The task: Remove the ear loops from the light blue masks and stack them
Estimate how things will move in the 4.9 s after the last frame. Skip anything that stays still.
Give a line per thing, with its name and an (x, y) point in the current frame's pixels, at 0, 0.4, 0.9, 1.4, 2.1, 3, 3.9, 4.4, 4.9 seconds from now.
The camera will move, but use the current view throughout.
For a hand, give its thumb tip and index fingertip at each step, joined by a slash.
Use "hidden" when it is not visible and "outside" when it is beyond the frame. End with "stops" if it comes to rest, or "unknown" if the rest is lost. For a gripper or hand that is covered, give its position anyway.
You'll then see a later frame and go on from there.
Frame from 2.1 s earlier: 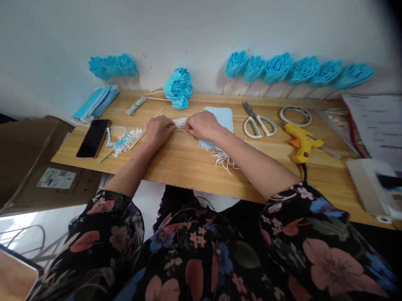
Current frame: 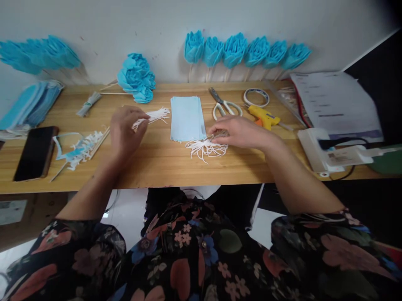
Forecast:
tasseled bunch of white ear loops: (208, 145) (190, 123) (184, 113) (185, 114) (185, 122) (188, 115) (187, 121) (186, 122) (190, 122)
left hand: (149, 120)/(150, 120) (191, 127)/(192, 110) (180, 113)/(178, 116) (176, 108)/(174, 115) (181, 120)/(179, 114) (178, 116)/(179, 108) (181, 121)/(181, 128) (183, 114)/(182, 128) (186, 122)/(186, 131)
right hand: (212, 139)/(211, 139) (201, 125)/(196, 121) (192, 115)/(188, 98) (191, 117)/(193, 114) (196, 112)/(190, 108) (196, 112)/(194, 110) (193, 110)/(186, 108) (187, 120)/(187, 118) (192, 110)/(189, 117)

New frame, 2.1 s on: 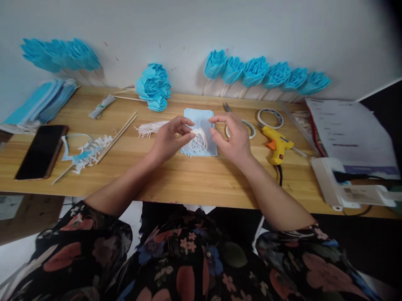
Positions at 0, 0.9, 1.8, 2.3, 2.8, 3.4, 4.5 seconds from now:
tasseled bunch of white ear loops: (198, 138) (203, 131) (201, 138) (200, 139) (204, 139) (200, 136) (197, 134)
left hand: (194, 135)/(193, 128) (193, 132)/(194, 123) (195, 137)/(193, 143) (198, 131)/(194, 143) (201, 139)/(198, 147) (190, 122)/(193, 145) (192, 133)/(197, 130)
right hand: (211, 130)/(205, 124) (211, 129)/(209, 126) (210, 128)/(201, 125) (201, 137)/(201, 134) (207, 127)/(203, 133) (206, 134)/(204, 131) (203, 136)/(206, 134)

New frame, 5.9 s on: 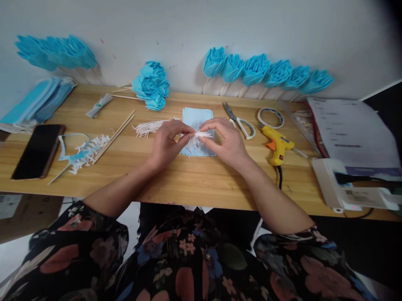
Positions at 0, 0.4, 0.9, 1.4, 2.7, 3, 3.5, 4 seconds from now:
left hand: (192, 133)/(193, 135) (200, 139)/(198, 130) (202, 143)/(202, 144) (199, 138)/(196, 141) (199, 139)/(194, 139) (197, 138)/(193, 142) (195, 138)/(191, 135) (197, 132)/(197, 136)
right hand: (200, 137)/(201, 134) (201, 136)/(200, 134) (206, 129)/(205, 129) (197, 141)/(194, 126) (203, 135)/(203, 141) (206, 135)/(205, 140) (199, 138)/(196, 132) (201, 137)/(203, 139)

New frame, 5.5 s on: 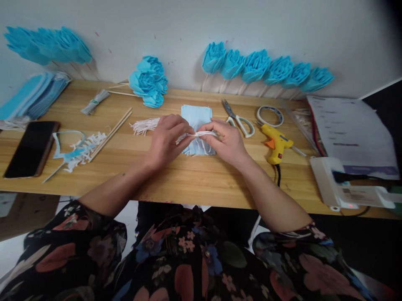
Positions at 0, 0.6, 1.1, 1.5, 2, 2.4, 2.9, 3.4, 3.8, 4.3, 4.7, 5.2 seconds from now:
left hand: (195, 134)/(193, 135) (196, 136)/(193, 137) (195, 134)/(192, 137) (190, 124)/(188, 125) (190, 134)/(192, 134) (190, 128)/(191, 129) (194, 134)/(192, 139) (193, 132)/(190, 136) (193, 134)/(192, 134) (192, 132)/(192, 136) stops
right hand: (198, 135)/(196, 136) (199, 133)/(197, 135) (198, 133)/(197, 136) (204, 127)/(203, 133) (201, 133)/(197, 118) (199, 135)/(199, 131) (200, 136)/(197, 135) (199, 136)/(198, 135) (199, 134)/(198, 134) (197, 135)/(196, 137) (198, 135)/(197, 131) (198, 135)/(195, 135)

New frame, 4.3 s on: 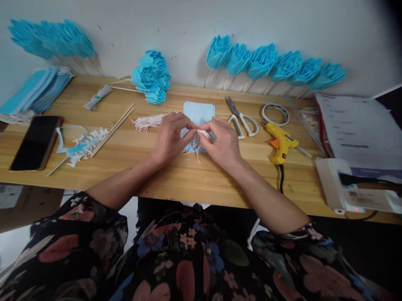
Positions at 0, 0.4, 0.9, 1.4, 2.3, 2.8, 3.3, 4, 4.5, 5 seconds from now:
left hand: (194, 129)/(193, 133) (194, 129)/(192, 132) (192, 128)/(192, 133) (185, 125)/(185, 127) (190, 127)/(192, 128) (194, 129)/(196, 125) (192, 131)/(193, 125) (193, 130)/(193, 133) (192, 128)/(192, 123) (194, 128)/(195, 132)
right hand: (199, 133)/(198, 135) (200, 132)/(199, 128) (200, 133)/(197, 133) (203, 130)/(202, 128) (204, 129)/(201, 121) (201, 131)/(201, 127) (203, 130)/(201, 122) (200, 133)/(199, 130) (203, 131)/(205, 133) (202, 132)/(204, 136)

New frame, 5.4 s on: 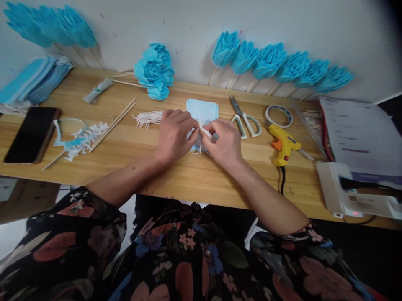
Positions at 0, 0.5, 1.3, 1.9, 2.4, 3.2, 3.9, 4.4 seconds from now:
tasseled bunch of white ear loops: (200, 133) (201, 132) (205, 146) stops
single white ear loop: hidden hidden (179, 109) (195, 124) (196, 127) (198, 126) (200, 120) (199, 122)
left hand: (196, 127)/(195, 133) (185, 123)/(186, 125) (180, 109)/(176, 114) (194, 117)/(190, 123) (204, 133)/(204, 125) (197, 125)/(195, 129) (186, 112)/(189, 116) (184, 120)/(186, 124)
right hand: (202, 130)/(203, 135) (208, 130)/(210, 134) (204, 137)/(202, 131) (193, 125)/(195, 130) (200, 128)/(199, 127) (198, 126)/(202, 132) (203, 123)/(209, 129) (207, 123)/(211, 128)

